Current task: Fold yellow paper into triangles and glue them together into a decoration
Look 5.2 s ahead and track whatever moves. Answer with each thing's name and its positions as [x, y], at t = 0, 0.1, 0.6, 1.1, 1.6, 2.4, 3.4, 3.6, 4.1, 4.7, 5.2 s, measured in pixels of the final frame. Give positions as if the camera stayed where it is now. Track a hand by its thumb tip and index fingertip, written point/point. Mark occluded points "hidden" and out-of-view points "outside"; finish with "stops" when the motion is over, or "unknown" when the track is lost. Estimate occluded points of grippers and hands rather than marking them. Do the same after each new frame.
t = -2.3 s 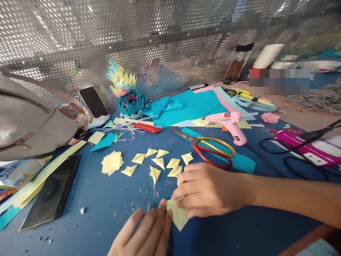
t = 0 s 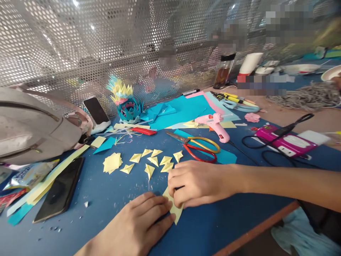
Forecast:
yellow origami paper piece: [174, 206] [172, 206] [171, 205] [171, 204] [171, 205] [170, 201] [171, 200] [171, 204] [172, 205] [176, 201] [174, 199]
left hand: [165, 231]/[176, 217] [166, 229]/[177, 217] [164, 226]/[176, 217] [165, 226]/[176, 218] [165, 224]/[177, 218] [166, 224]/[177, 216] [161, 228]/[176, 221] [160, 222]/[175, 219] [168, 206]/[174, 207] [178, 225]/[182, 212] [178, 230]/[185, 211]
right hand: [181, 207]/[180, 205] [178, 206]/[181, 206] [170, 204]/[174, 201] [169, 203]/[173, 200] [168, 202]/[174, 200] [169, 189]/[170, 193] [177, 195]/[178, 197] [170, 196]/[173, 193] [177, 198]/[177, 200] [180, 196]/[184, 199] [177, 197]/[180, 196]

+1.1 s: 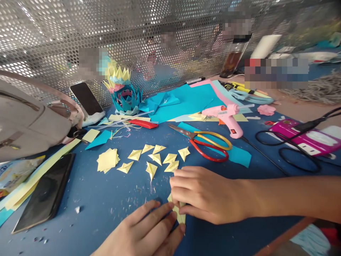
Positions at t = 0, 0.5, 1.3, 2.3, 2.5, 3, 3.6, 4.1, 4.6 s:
yellow origami paper piece: [178, 211] [178, 212] [178, 209] [179, 209] [180, 214] [181, 214] [185, 211] [182, 206] [182, 206]
left hand: [171, 238]/[184, 227] [173, 238]/[185, 227] [174, 240]/[186, 225] [170, 246]/[186, 235] [169, 242]/[186, 234] [177, 217]/[183, 218] [190, 243]/[192, 223] [189, 247]/[195, 220] [183, 235]/[193, 220]
right hand: [175, 211]/[180, 205] [175, 210]/[181, 205] [177, 196]/[178, 199] [187, 203]/[187, 203] [178, 203]/[180, 198] [185, 204]/[186, 206] [191, 206]/[194, 205] [185, 203]/[189, 201] [182, 203]/[187, 200]

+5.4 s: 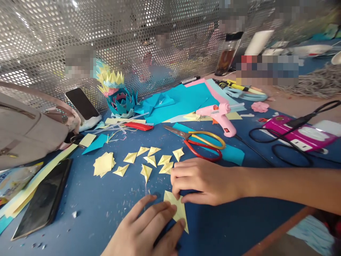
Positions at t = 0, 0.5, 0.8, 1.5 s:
left hand: [177, 241]/[185, 222] [174, 217]/[175, 227] [175, 216]/[174, 225] [172, 210]/[173, 219]
right hand: [180, 200]/[178, 199] [180, 202]/[180, 201] [182, 206]/[182, 209] [186, 234]/[182, 229]

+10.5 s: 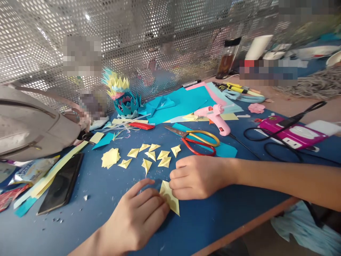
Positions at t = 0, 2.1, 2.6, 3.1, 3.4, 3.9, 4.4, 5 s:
right hand: [175, 189]/[183, 190] [180, 212]/[178, 201] [183, 222]/[188, 206] [175, 200]/[184, 192] [176, 195]/[186, 192] [174, 194]/[176, 190] [167, 195]/[170, 186] [168, 190]/[173, 187]

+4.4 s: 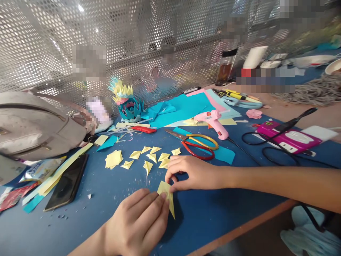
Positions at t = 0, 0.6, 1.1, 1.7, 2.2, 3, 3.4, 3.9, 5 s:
yellow origami paper piece: [167, 196] [169, 196] [168, 193] [169, 196] [168, 194] [167, 194] [168, 196] [172, 201] [171, 196]
left hand: [163, 218]/[170, 206] [163, 189]/[164, 192] [161, 188]/[164, 177] [161, 185]/[160, 188] [159, 184]/[158, 187] [160, 196]/[162, 200] [162, 191]/[161, 184] [161, 196]/[162, 191] [161, 189]/[163, 181]
right hand: [167, 193]/[170, 186] [167, 190]/[173, 187] [168, 182]/[172, 182] [170, 183]/[174, 181] [168, 186]/[170, 180] [176, 192]/[179, 191] [172, 195]/[169, 181] [173, 197]/[173, 186] [171, 188]/[174, 185]

